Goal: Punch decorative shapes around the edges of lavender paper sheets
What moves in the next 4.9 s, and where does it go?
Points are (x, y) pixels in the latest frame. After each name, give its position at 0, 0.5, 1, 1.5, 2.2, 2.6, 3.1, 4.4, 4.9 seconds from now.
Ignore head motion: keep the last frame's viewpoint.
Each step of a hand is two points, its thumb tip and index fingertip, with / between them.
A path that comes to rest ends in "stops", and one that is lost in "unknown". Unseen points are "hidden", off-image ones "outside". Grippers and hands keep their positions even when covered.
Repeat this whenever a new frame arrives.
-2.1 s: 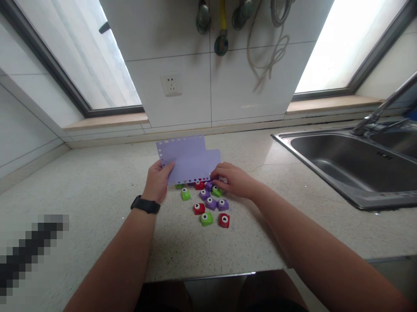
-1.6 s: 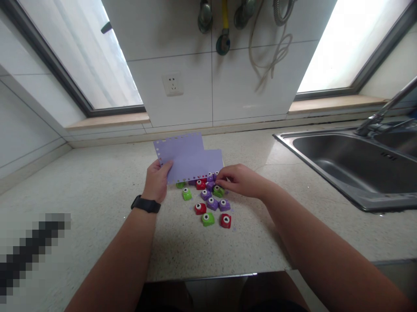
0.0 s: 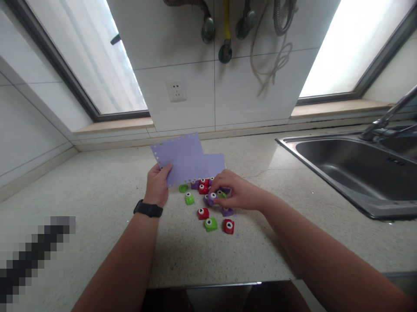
lavender paper sheet with punched edges: (181, 159) (181, 160) (182, 160) (188, 162) (196, 170) (198, 173) stops
purple craft punch: (212, 199) (215, 210) stops
purple craft punch: (209, 199) (209, 199) (214, 179) (224, 164) (228, 160) (232, 159) (232, 158) (231, 161) (230, 162)
left hand: (174, 163)/(172, 159) (174, 163)/(173, 160) (174, 163)/(173, 160) (179, 164)/(178, 160) (186, 170)/(186, 166) (188, 172)/(187, 167) stops
right hand: (214, 202)/(211, 197) (209, 199)/(204, 193) (213, 180)/(214, 178) (223, 166)/(225, 161) (228, 160)/(227, 154) (231, 160)/(230, 153) (234, 157)/(231, 153) (228, 163)/(227, 155) (227, 163)/(226, 156)

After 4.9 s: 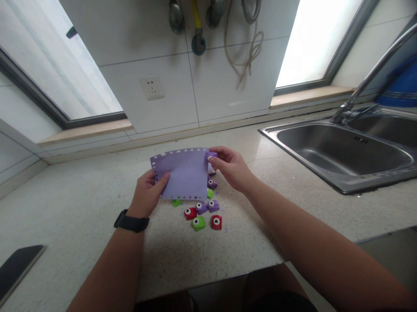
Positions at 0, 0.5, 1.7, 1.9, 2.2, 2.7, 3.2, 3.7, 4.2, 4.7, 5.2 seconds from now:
purple craft punch: (212, 158) (212, 156) (210, 159) (210, 159) (211, 159) (212, 162) (215, 161) (217, 161) (215, 159) (215, 158) (209, 175)
left hand: (171, 174)/(170, 170) (173, 176)/(173, 172) (174, 176)/(172, 173) (174, 176)/(172, 173) (174, 177)/(172, 173) (174, 178)/(173, 174) (177, 179)/(174, 174) (178, 180)/(175, 175) (176, 177)/(174, 173) (173, 174)/(172, 170) (168, 169)/(169, 167)
right hand: (208, 159)/(207, 152) (208, 157)/(208, 151) (207, 163)/(208, 152) (207, 163)/(207, 153) (207, 164)/(207, 154) (206, 167)/(210, 159) (208, 166)/(214, 160) (209, 166)/(215, 160) (210, 162)/(212, 155) (213, 154)/(214, 157) (208, 172)/(209, 174)

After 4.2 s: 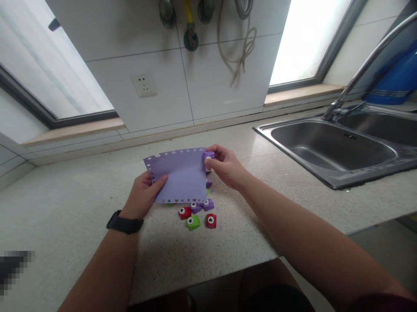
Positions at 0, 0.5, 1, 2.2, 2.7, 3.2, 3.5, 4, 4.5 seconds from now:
lavender paper sheet with punched edges: (179, 176) (175, 172) (172, 168) (165, 163) (165, 163) (163, 163) (170, 168) stops
purple craft punch: (208, 158) (208, 156) (203, 173) (212, 194) stops
green craft punch: (207, 193) (207, 193) (207, 193) (207, 193) (203, 191) (202, 170) (206, 154) stops
left hand: (169, 176)/(168, 173) (166, 173)/(166, 170) (161, 169)/(162, 166) (148, 163)/(155, 163) (147, 163)/(154, 162) (145, 163)/(152, 162) (154, 166)/(157, 161) stops
right hand: (203, 160)/(206, 153) (206, 152)/(208, 155) (202, 171)/(203, 173) (201, 191)/(204, 186) (203, 194)/(205, 189) (199, 172)/(202, 168) (203, 155)/(209, 150) (205, 152)/(210, 154) (207, 150)/(210, 153)

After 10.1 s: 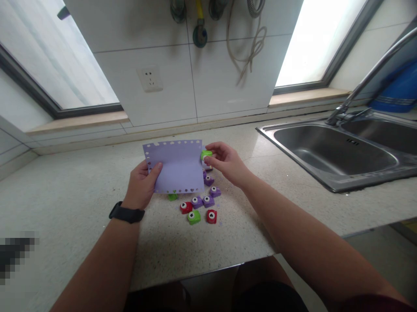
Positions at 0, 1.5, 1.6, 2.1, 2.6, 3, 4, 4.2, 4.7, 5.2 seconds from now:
lavender paper sheet with punched edges: (175, 166) (179, 170) (179, 170) (180, 170) (179, 171) (179, 170) (179, 171) (179, 171) (182, 174) (183, 178)
green craft punch: (207, 156) (205, 156) (205, 156) (206, 156) (206, 157) (206, 157) (207, 158) (208, 158) (210, 160) (211, 165)
left hand: (162, 164)/(162, 159) (166, 166)/(166, 162) (166, 166)/(166, 161) (166, 167)/(166, 162) (167, 166)/(166, 162) (166, 166)/(166, 163) (167, 166)/(167, 163) (167, 166)/(167, 163) (169, 170)/(168, 166) (174, 175)/(173, 170)
right hand: (203, 159)/(206, 150) (202, 159)/(206, 150) (202, 159)/(206, 151) (202, 161)/(205, 152) (202, 161)/(204, 153) (202, 162)/(203, 153) (202, 164)/(204, 156) (201, 164)/(206, 156) (203, 167)/(212, 157) (203, 175)/(213, 162)

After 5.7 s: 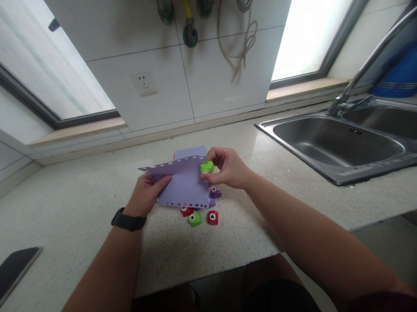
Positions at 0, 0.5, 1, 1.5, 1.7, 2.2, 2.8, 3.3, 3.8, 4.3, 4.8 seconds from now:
lavender paper sheet with punched edges: (180, 181) (182, 182) (182, 182) (182, 180) (182, 178) (183, 181) (181, 179) (182, 177) (178, 175) (175, 172) (173, 168)
green craft punch: (207, 167) (208, 168) (208, 168) (206, 164) (206, 162) (207, 165) (207, 166) (206, 168) (208, 163) (209, 158) (212, 159)
left hand: (172, 177)/(170, 172) (173, 178)/(171, 174) (172, 177)/(172, 176) (171, 175)/(171, 173) (171, 176)/(170, 173) (172, 177)/(171, 175) (171, 178)/(171, 173) (173, 176)/(172, 171) (169, 173)/(167, 169) (165, 170)/(164, 166) (161, 167)/(161, 163)
right hand: (200, 179)/(208, 165) (201, 180)/(211, 166) (201, 179)/(209, 165) (200, 175)/(197, 162) (201, 173)/(197, 163) (200, 175)/(199, 169) (201, 173)/(203, 173) (201, 175)/(200, 171) (201, 173)/(197, 161) (203, 163)/(200, 158) (207, 160)/(205, 164)

